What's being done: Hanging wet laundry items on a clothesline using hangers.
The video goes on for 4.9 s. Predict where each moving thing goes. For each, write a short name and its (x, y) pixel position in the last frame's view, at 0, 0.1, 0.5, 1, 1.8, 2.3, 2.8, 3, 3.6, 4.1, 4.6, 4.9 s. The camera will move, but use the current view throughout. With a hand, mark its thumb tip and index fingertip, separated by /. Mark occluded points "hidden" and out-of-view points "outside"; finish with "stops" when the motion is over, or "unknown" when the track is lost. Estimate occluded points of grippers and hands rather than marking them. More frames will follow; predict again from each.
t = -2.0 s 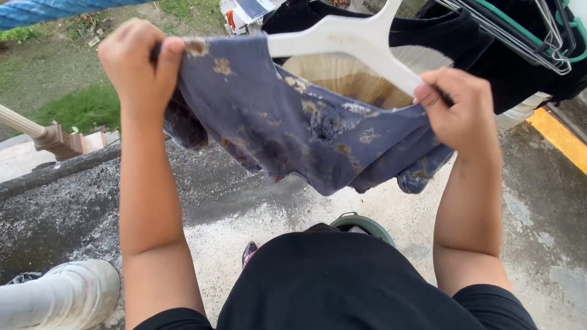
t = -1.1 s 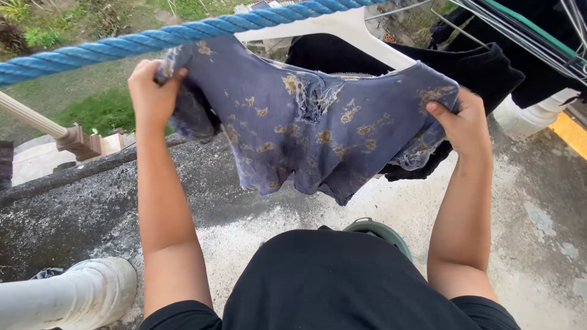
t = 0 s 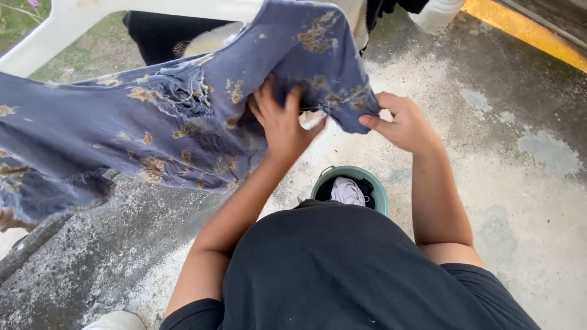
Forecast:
blue floral blouse: (183, 124) (193, 124) (213, 93) (226, 94) (240, 86) (214, 112) (209, 138) (198, 143) (190, 170) (193, 171) (220, 129) (233, 135)
white plastic hanger: (92, 7) (92, 7) (92, 7) (92, 7) (92, 7) (92, 7) (212, 16) (175, 19) (160, 14) (191, 10) hidden hidden
left hand: (324, 117)/(305, 88) (350, 150)/(344, 134) (357, 149)/(339, 121) (300, 105)/(316, 103) (306, 160)/(308, 154) (298, 158)/(293, 138) outside outside outside outside (135, 165)/(126, 161) (157, 165)/(160, 163)
right hand: (359, 119)/(360, 109) (357, 130)/(360, 123) (368, 136)/(388, 74) (367, 132)/(370, 125) (431, 109)/(425, 101) (374, 144)/(365, 141) (355, 20)/(338, 36) (343, 15)/(340, 21) (303, 27)/(305, 18) (322, 37)/(320, 41) (301, 107)/(335, 76) (309, 105)/(317, 100)

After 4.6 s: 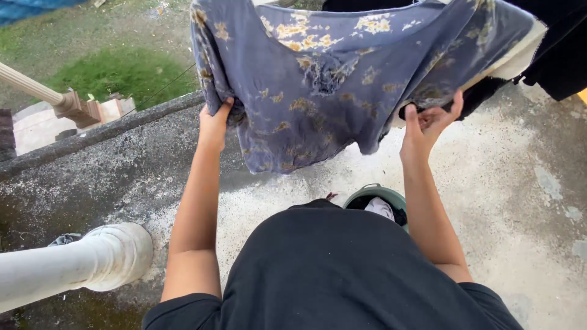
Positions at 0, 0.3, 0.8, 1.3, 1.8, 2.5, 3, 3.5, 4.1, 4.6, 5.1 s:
blue floral blouse: (321, 101) (320, 112) (311, 113) (327, 131) (327, 146) (324, 144) (352, 109) (345, 96) (325, 101) (341, 108) (349, 95)
left hand: (234, 102)/(226, 95) (244, 111)/(243, 110) (208, 117)/(197, 108) (225, 139)/(217, 142) (227, 165)/(219, 163) (221, 198)/(218, 200) (238, 194)/(235, 190) (224, 68)/(219, 55) (169, 161)/(184, 142) (120, 164)/(124, 163) (245, 154)/(250, 152)
right hand: (405, 110)/(455, 94) (405, 113)/(414, 112) (412, 139)/(407, 129) (416, 160)/(435, 145) (454, 164)/(448, 177) (443, 175)/(441, 181) (420, 188)/(426, 184) (330, 140)/(332, 128) (233, 154)/(233, 139) (276, 155)/(277, 143) (307, 175)/(305, 163)

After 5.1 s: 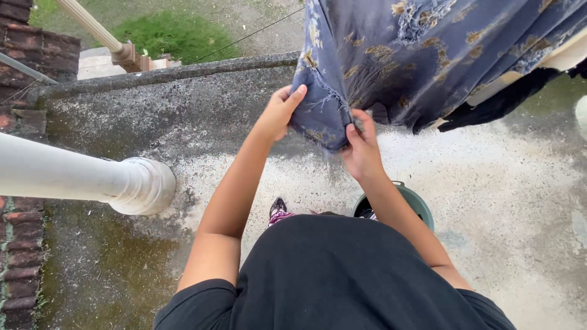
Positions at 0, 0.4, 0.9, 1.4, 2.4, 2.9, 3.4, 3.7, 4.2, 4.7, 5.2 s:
blue floral blouse: (413, 55) (399, 57) (381, 64) (370, 73) (351, 45) stops
mauve ribbed tie-front top: (391, 222) (391, 222) (391, 222) (391, 222) (391, 222) (391, 222) (392, 223) (419, 223) (462, 236) (504, 211) (533, 216)
left hand: (303, 89)/(305, 92) (256, 72)/(243, 89) (283, 78)/(258, 71) (271, 33)/(270, 34) (321, 176)/(313, 156) (370, 223)/(370, 216) (372, 237)/(370, 231) (399, 226)/(397, 223) (472, 239)/(468, 234) (477, 159)/(480, 153) (478, 146)/(487, 142)
right hand: (352, 125)/(353, 114) (320, 150)/(324, 138) (440, 102)/(473, 94) (448, 158)/(444, 165) (393, 242)/(396, 238) (384, 260)/(386, 261) (391, 238)/(396, 239) (395, 238)/(399, 233) (451, 243)/(453, 231) (516, 228)/(520, 221) outside

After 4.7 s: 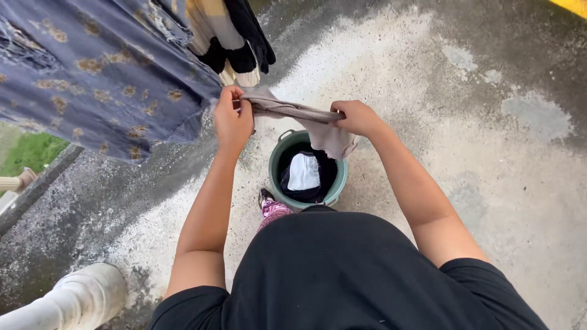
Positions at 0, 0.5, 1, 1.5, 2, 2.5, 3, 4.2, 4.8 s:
mauve ribbed tie-front top: (307, 119) (303, 116) (313, 127) (292, 152) (291, 154) (234, 101) (245, 80) (243, 75) (283, 146)
metal wire hanger: hidden hidden hidden hidden hidden hidden hidden (355, 61) (354, 124)
left hand: (245, 97)/(241, 92) (206, 97)/(206, 90) (263, 90)/(278, 78) (296, 108)/(294, 100) (274, 101)/(276, 89) (198, 75)/(198, 54) (216, 68)/(214, 66) (229, 50)/(232, 35) (291, 109)/(288, 103)
right hand: (330, 124)/(332, 115) (372, 65)/(380, 67) (342, 100)/(348, 96) (296, 136)/(285, 131) (279, 130)/(275, 117) (257, 81)/(237, 61) outside (382, 100)/(379, 106) (396, 171)/(379, 166)

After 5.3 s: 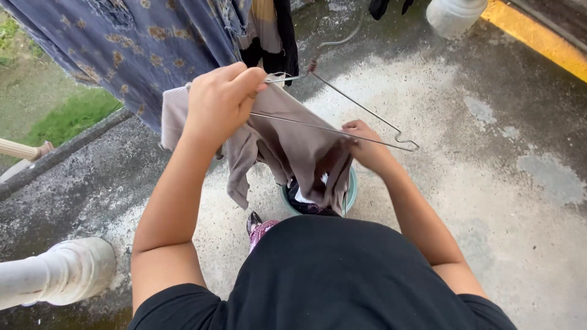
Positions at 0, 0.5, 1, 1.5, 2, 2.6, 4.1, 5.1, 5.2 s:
mauve ribbed tie-front top: (289, 138) (256, 115) (239, 150) (112, 122) outside (75, 38) (56, 47) (62, 51) (63, 51)
metal wire hanger: (316, 96) (248, 98) (227, 116) (33, 48) outside outside stops
left hand: (264, 85)/(260, 81) (204, 107)/(199, 108) (196, 139)/(192, 139) (8, 85)/outside outside (49, 80)/(38, 75) (94, 112)/(115, 118) (89, 111)/(89, 106) (95, 112)/(96, 109)
right hand: (341, 143)/(337, 132) (315, 100)/(319, 96) (286, 106)/(285, 89) (162, 38)/(158, 35) outside (120, 6)/outside (95, 110)/(79, 93) (115, 119)/(111, 116) (110, 105)/(104, 98)

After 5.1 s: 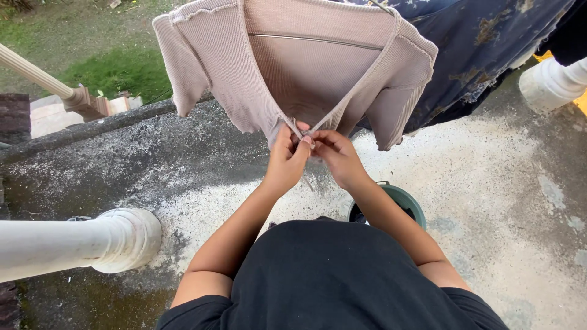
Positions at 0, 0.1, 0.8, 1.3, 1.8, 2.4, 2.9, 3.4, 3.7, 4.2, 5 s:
mauve ribbed tie-front top: (303, 73) (305, 74) (313, 75) (292, 77) (315, 66) (318, 71) (316, 69) (296, 69) (299, 67) (313, 69) (314, 66)
left hand: (309, 138)/(307, 133) (309, 139)/(304, 134) (324, 144)/(330, 141) (307, 138)/(312, 134) (321, 140)/(327, 135) (263, 79)/(259, 88) (304, 101)/(316, 86) (307, 112)/(303, 102) (296, 107)/(296, 100) (297, 84)/(297, 86) (305, 95)/(301, 108)
right hand: (314, 147)/(310, 142) (323, 135)/(318, 127) (350, 142)/(354, 138) (521, 155)/(470, 184) (329, 150)/(333, 119) (354, 117)/(353, 122) (330, 91)/(328, 82) (317, 101)/(315, 98) (309, 100)/(310, 101) (304, 109)/(312, 91) (296, 113)/(299, 104)

